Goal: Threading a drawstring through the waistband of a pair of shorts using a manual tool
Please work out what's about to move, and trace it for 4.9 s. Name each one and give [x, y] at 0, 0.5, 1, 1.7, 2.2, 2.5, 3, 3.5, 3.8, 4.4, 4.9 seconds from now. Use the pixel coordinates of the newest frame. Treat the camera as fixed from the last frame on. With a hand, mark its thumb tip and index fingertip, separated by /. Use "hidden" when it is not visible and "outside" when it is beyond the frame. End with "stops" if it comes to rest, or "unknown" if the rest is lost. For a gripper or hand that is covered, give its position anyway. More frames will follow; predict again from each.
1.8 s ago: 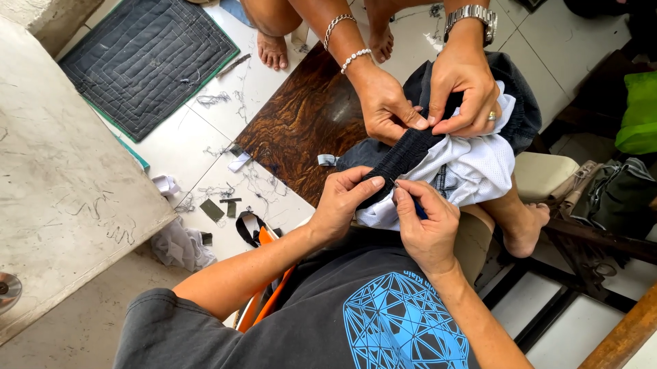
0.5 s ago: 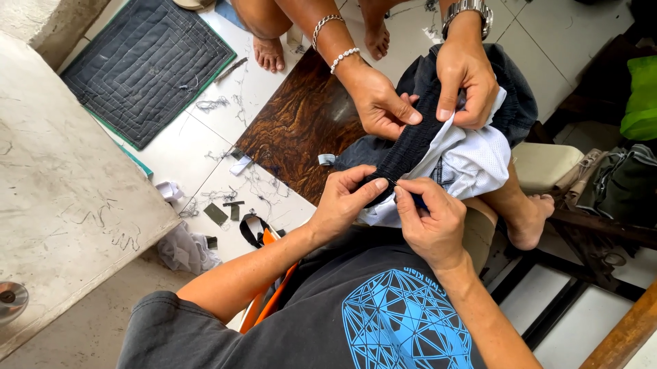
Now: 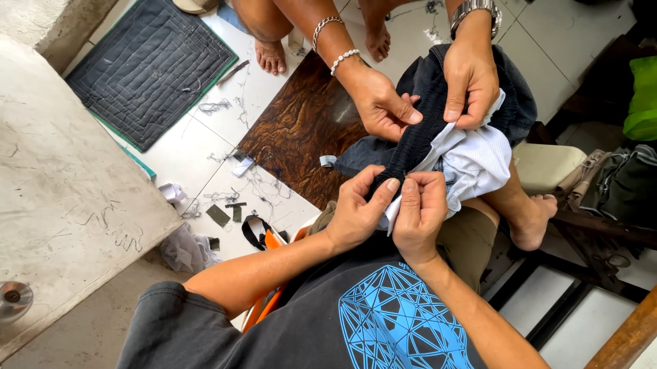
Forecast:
small blue-handled seam ripper: [426, 195] [439, 191] [413, 205] [447, 190] [418, 222] [415, 223] [416, 225] [416, 226] [420, 224] [423, 226] [425, 227]
left hand: [393, 180]/[398, 183] [400, 194]/[395, 190] [395, 199]/[392, 193] [387, 197]/[388, 188] [387, 208]/[383, 201] [386, 210]/[382, 205] [387, 211]/[383, 205] [388, 207]/[384, 204] [392, 206]/[389, 204] [407, 210]/[403, 211] [395, 209]/[389, 207]
right hand: [417, 177]/[409, 179] [425, 181]/[421, 178] [405, 189]/[404, 188] [437, 183]/[432, 176] [402, 201]/[396, 193] [398, 204]/[391, 196] [402, 205]/[393, 195] [403, 204]/[395, 193] [405, 201]/[398, 194] [431, 192]/[418, 191] [412, 206]/[405, 196]

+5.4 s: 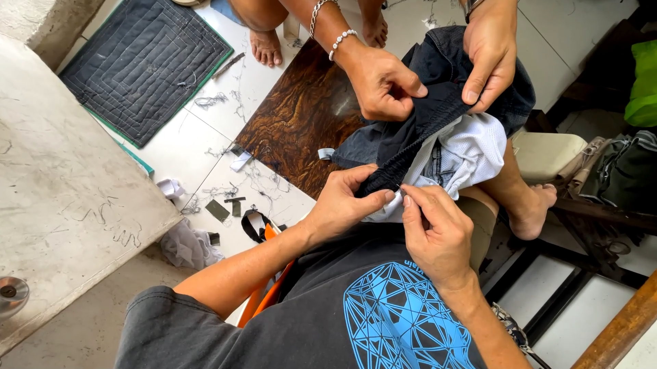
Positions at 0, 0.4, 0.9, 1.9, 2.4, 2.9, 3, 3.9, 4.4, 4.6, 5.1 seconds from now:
dark shorts with white mesh lining: [436, 131] [438, 130] [439, 131] [450, 129] [495, 142] [559, 66] [475, 72] [411, 124] [403, 131] [399, 133] [387, 127]
small blue-handled seam ripper: [422, 216] [422, 217] [443, 206] [510, 152] [513, 141] [516, 132] [517, 130] [433, 193] [391, 205] [390, 202] [386, 194]
left hand: [390, 198]/[386, 194] [390, 197]/[386, 195] [394, 200]/[388, 201] [414, 188]/[395, 190] [470, 59]/[463, 58] outside outside [365, 177]/[360, 173] [351, 164]/[356, 157] [354, 167]/[358, 161] [351, 171]/[353, 164]
right hand: [409, 194]/[401, 184] [406, 194]/[397, 188] [428, 184]/[422, 180] [490, 139]/[504, 128] [578, 103]/[582, 87] unknown

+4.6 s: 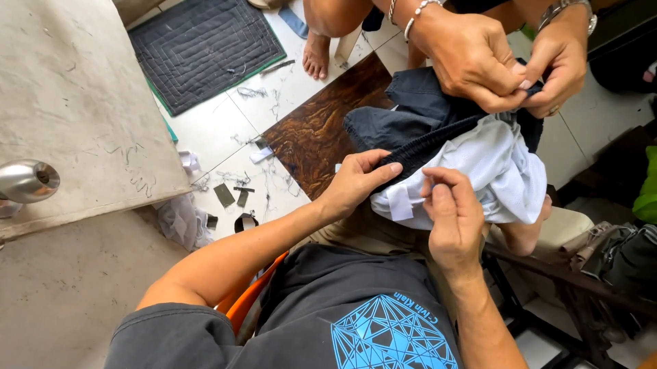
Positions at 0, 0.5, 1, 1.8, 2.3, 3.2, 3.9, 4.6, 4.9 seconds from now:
small blue-handled seam ripper: [430, 204] [429, 195] [432, 198] [434, 193] [432, 193] hidden [445, 183] [439, 180] [452, 190]
right hand: [433, 185]/[422, 170] [411, 176]/[405, 166] [415, 181]/[410, 169] [419, 173]/[416, 160] [419, 172]/[415, 159] [420, 165]/[416, 164] [438, 165]/[438, 164] [430, 169]/[431, 172] [436, 172]/[438, 162]

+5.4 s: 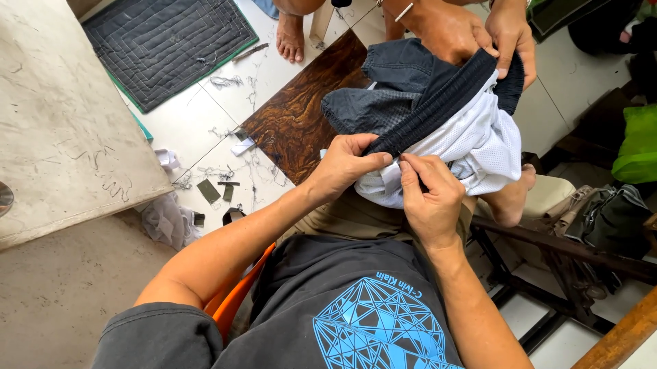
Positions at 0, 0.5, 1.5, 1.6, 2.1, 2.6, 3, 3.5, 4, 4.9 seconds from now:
small blue-handled seam ripper: [421, 182] [421, 182] [420, 182] [420, 176] [424, 168] [436, 158] [422, 166] [417, 165] [430, 181] [425, 180]
right hand: [405, 159]/[401, 153] [407, 158]/[401, 152] [406, 158]/[400, 154] [409, 155]/[403, 152] [408, 148]/[405, 140] [422, 145]/[419, 147] [405, 153]/[409, 157] [414, 151]/[417, 156] [416, 159]/[410, 156] [411, 158]/[405, 151]

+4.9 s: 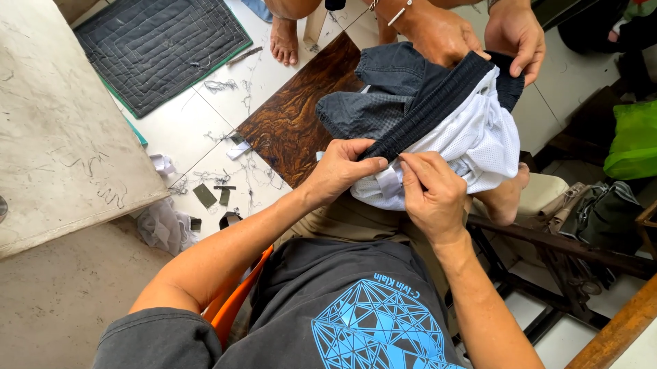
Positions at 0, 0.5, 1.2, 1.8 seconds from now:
small blue-handled seam ripper: [420, 182] [418, 175] [420, 175] [416, 136]
left hand: [385, 163]/[389, 156] [384, 160]/[388, 152] [384, 159]/[386, 152] [389, 161]/[373, 170]
right hand: [406, 160]/[400, 154] [404, 155]/[399, 155] [403, 154]/[398, 156] [419, 144]/[411, 149]

